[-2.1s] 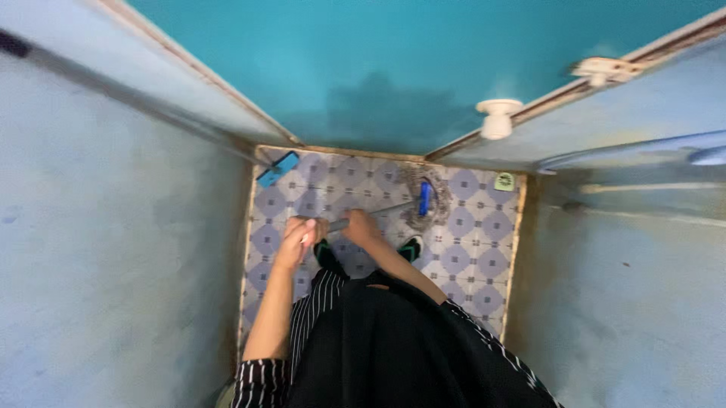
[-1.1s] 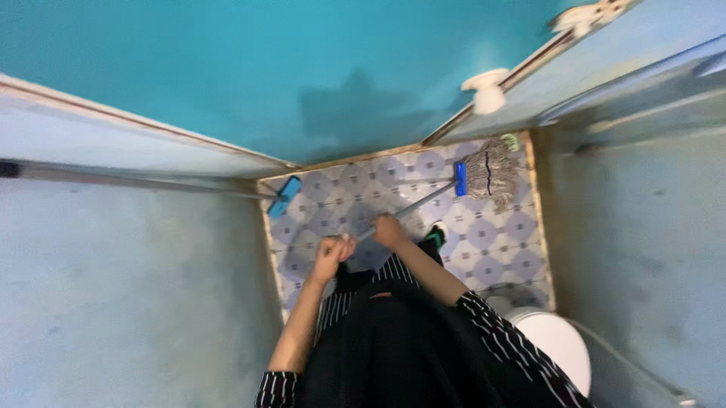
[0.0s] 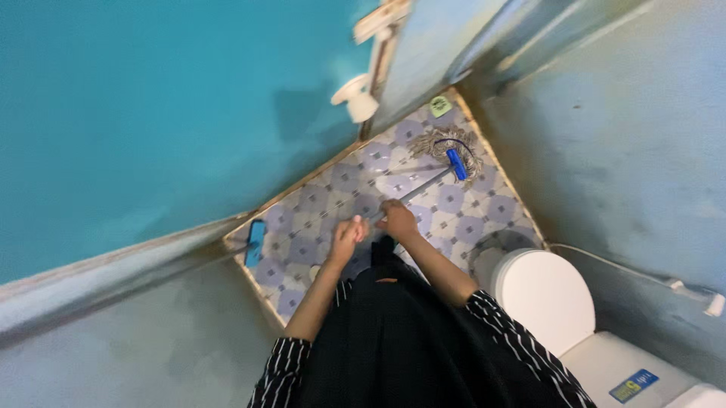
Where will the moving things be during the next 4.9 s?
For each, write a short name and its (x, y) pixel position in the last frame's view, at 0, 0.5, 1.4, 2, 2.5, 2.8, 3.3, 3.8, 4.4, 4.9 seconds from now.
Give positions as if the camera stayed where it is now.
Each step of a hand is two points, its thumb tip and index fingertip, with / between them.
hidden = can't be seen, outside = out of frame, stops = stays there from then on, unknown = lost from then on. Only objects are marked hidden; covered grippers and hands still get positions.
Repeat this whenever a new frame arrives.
string mop with blue clamp and grey handle: (456, 165) (466, 160) (385, 230) (514, 199) (486, 219) (423, 259) (412, 309) (476, 323) (426, 402) (482, 383)
left hand: (356, 218)/(353, 239) (367, 206)/(357, 225) (256, 270)/(251, 273) (399, 222)/(382, 234) (372, 225)/(356, 244) (342, 225)/(318, 244) (346, 289)/(323, 294) (391, 304)/(369, 311) (422, 367)/(397, 363) (400, 369)/(382, 363)
right hand: (379, 224)/(382, 209) (386, 211)/(389, 199) (293, 245)/(296, 238) (406, 227)/(405, 217) (381, 229)/(382, 223) (344, 239)/(348, 228) (350, 268)/(354, 273) (388, 292)/(390, 290) (401, 334)/(400, 338) (409, 329)/(403, 332)

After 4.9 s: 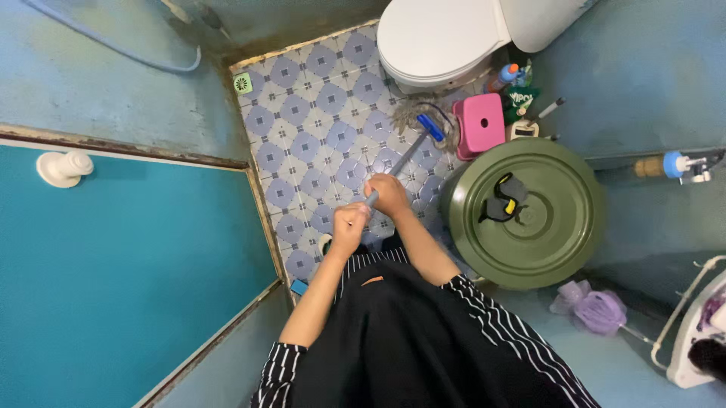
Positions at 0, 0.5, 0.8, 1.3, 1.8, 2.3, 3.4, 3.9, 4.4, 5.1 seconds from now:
string mop with blue clamp and grey handle: (430, 128) (370, 173) (347, 194) (361, 201) (328, 224) (400, 278) (367, 170) (306, 188) (204, 204) (273, 232)
left hand: (362, 208)/(356, 223) (289, 222)/(284, 249) (254, 237)/(240, 252) (263, 235)/(247, 252) (252, 266)/(229, 276) (291, 246)/(278, 268) (250, 225)/(258, 223) (273, 245)/(272, 267) (265, 311)/(233, 308) (285, 284)/(277, 308)
right hand: (365, 185)/(370, 191) (308, 226)/(315, 224) (283, 225)/(292, 226) (285, 231)/(290, 229) (273, 245)/(277, 242) (318, 259)/(323, 261) (295, 220)/(301, 217) (291, 244)/(296, 240) (235, 229)/(260, 228) (290, 269)/(301, 263)

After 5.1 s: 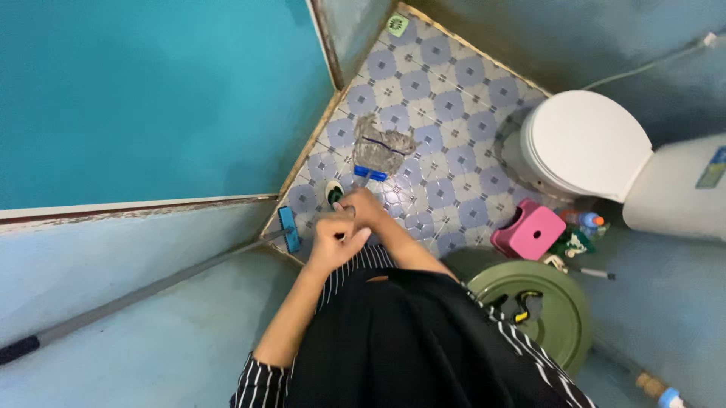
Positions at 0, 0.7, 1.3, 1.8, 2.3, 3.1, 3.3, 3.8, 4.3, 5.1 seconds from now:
string mop with blue clamp and grey handle: (370, 173) (349, 96) (407, 8) (382, 45) (307, 167) (318, 119) (343, 66) outside (392, 103) (436, 116)
left hand: (368, 230)/(341, 240) (308, 188)/(292, 198) (350, 96)/(345, 113) (325, 135)/(324, 150) (281, 223)/(282, 251) (240, 223)/(247, 248) (281, 183)/(284, 204) (367, 101)/(361, 121) (367, 92)/(361, 120) (433, 164)/(414, 171)
right hand: (337, 209)/(347, 211) (313, 169)/(324, 176) (355, 94)/(362, 93) (337, 144)/(334, 136) (297, 232)/(295, 225) (288, 221)/(284, 215) (296, 181)/(303, 178) (358, 106)/(365, 106) (358, 133)/(365, 131) (400, 144)/(408, 154)

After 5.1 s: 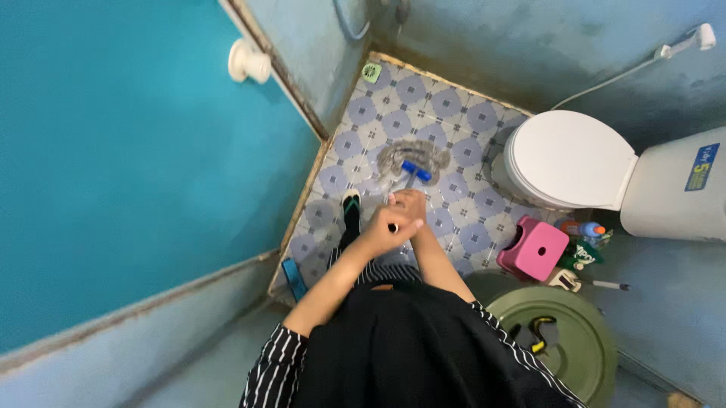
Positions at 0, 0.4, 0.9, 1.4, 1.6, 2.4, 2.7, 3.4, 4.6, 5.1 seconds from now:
string mop with blue clamp and grey handle: (415, 171) (438, 69) (425, 68) (471, 44) (481, 40) (560, 43) (544, 25) (478, 25) (475, 87) (399, 34)
left hand: (417, 225)/(400, 233) (406, 146)/(387, 154) (427, 96)/(408, 100) (425, 70)/(405, 84) (406, 24)/(394, 49) (472, 22)/(455, 42) (479, 11)/(458, 29) (424, 50)/(407, 71) (392, 107)/(377, 122) (348, 62)/(327, 80)
right hand: (388, 197)/(398, 204) (389, 135)/(395, 141) (401, 112)/(402, 125) (399, 90)/(405, 92) (393, 80)/(394, 73) (451, 68)/(456, 71) (448, 58)/(450, 64) (402, 87)/(410, 91) (397, 122)/(400, 127) (340, 98)/(344, 98)

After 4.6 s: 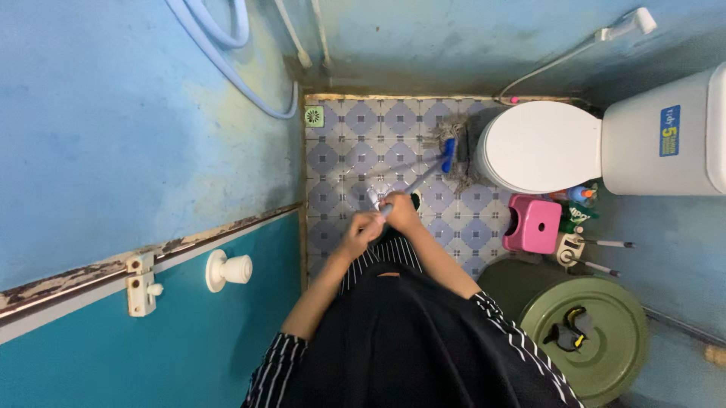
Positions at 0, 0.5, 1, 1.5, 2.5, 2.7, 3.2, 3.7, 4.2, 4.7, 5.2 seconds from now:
string mop with blue clamp and grey handle: (447, 155) (358, 147) (447, 149) (379, 165) (432, 251) (485, 262) (491, 313) (512, 303) (510, 311) (495, 389) (528, 342)
left hand: (380, 218)/(370, 235) (332, 228)/(316, 247) (368, 204)/(363, 227) (338, 238)/(330, 259) (390, 357)/(365, 352) (431, 344)/(418, 344) (470, 390)/(452, 393) (465, 389)/(453, 390) (462, 344)/(448, 356) (472, 353)/(454, 354) (466, 373)/(456, 364)
right hand: (379, 202)/(384, 205) (319, 215)/(322, 209) (377, 209)/(380, 205) (335, 222)/(345, 223) (369, 294)/(371, 287) (414, 296)/(417, 293) (434, 327)/(442, 333) (437, 325)/(443, 326) (434, 313)/(440, 308) (446, 318)/(445, 321) (453, 300)/(448, 308)

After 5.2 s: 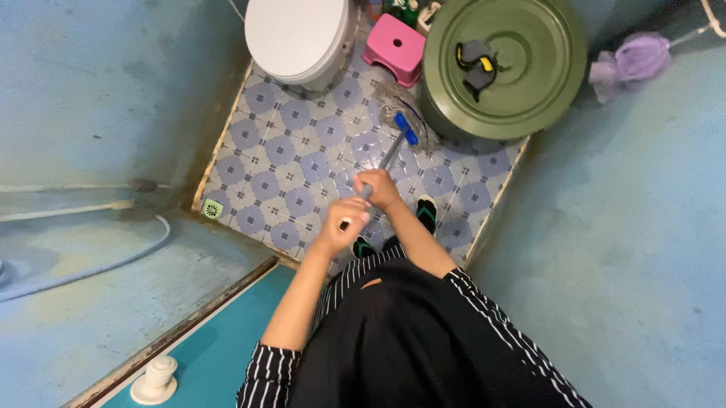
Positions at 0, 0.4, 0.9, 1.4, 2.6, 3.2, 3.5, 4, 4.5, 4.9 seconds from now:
string mop with blue clamp and grey handle: (405, 129) (451, 206) (405, 103) (422, 143) (542, 157) (541, 173) (541, 155) (462, 133) (342, 52) (334, 20)
left hand: (367, 215)/(362, 219) (356, 192)/(345, 213) (393, 210)/(376, 217) (356, 173)/(338, 188) (507, 175)/(483, 186) (529, 180)/(503, 183) (474, 172)/(456, 197) (364, 154)/(355, 183) (257, 90)/(249, 112) (258, 46)/(247, 71)
right hand: (355, 180)/(364, 187) (370, 199)/(375, 203) (363, 168)/(372, 177) (348, 173)/(355, 175) (476, 170)/(478, 169) (490, 158)/(489, 167) (455, 178)/(456, 178) (372, 178)/(378, 179) (283, 117)/(288, 115) (284, 83)/(290, 84)

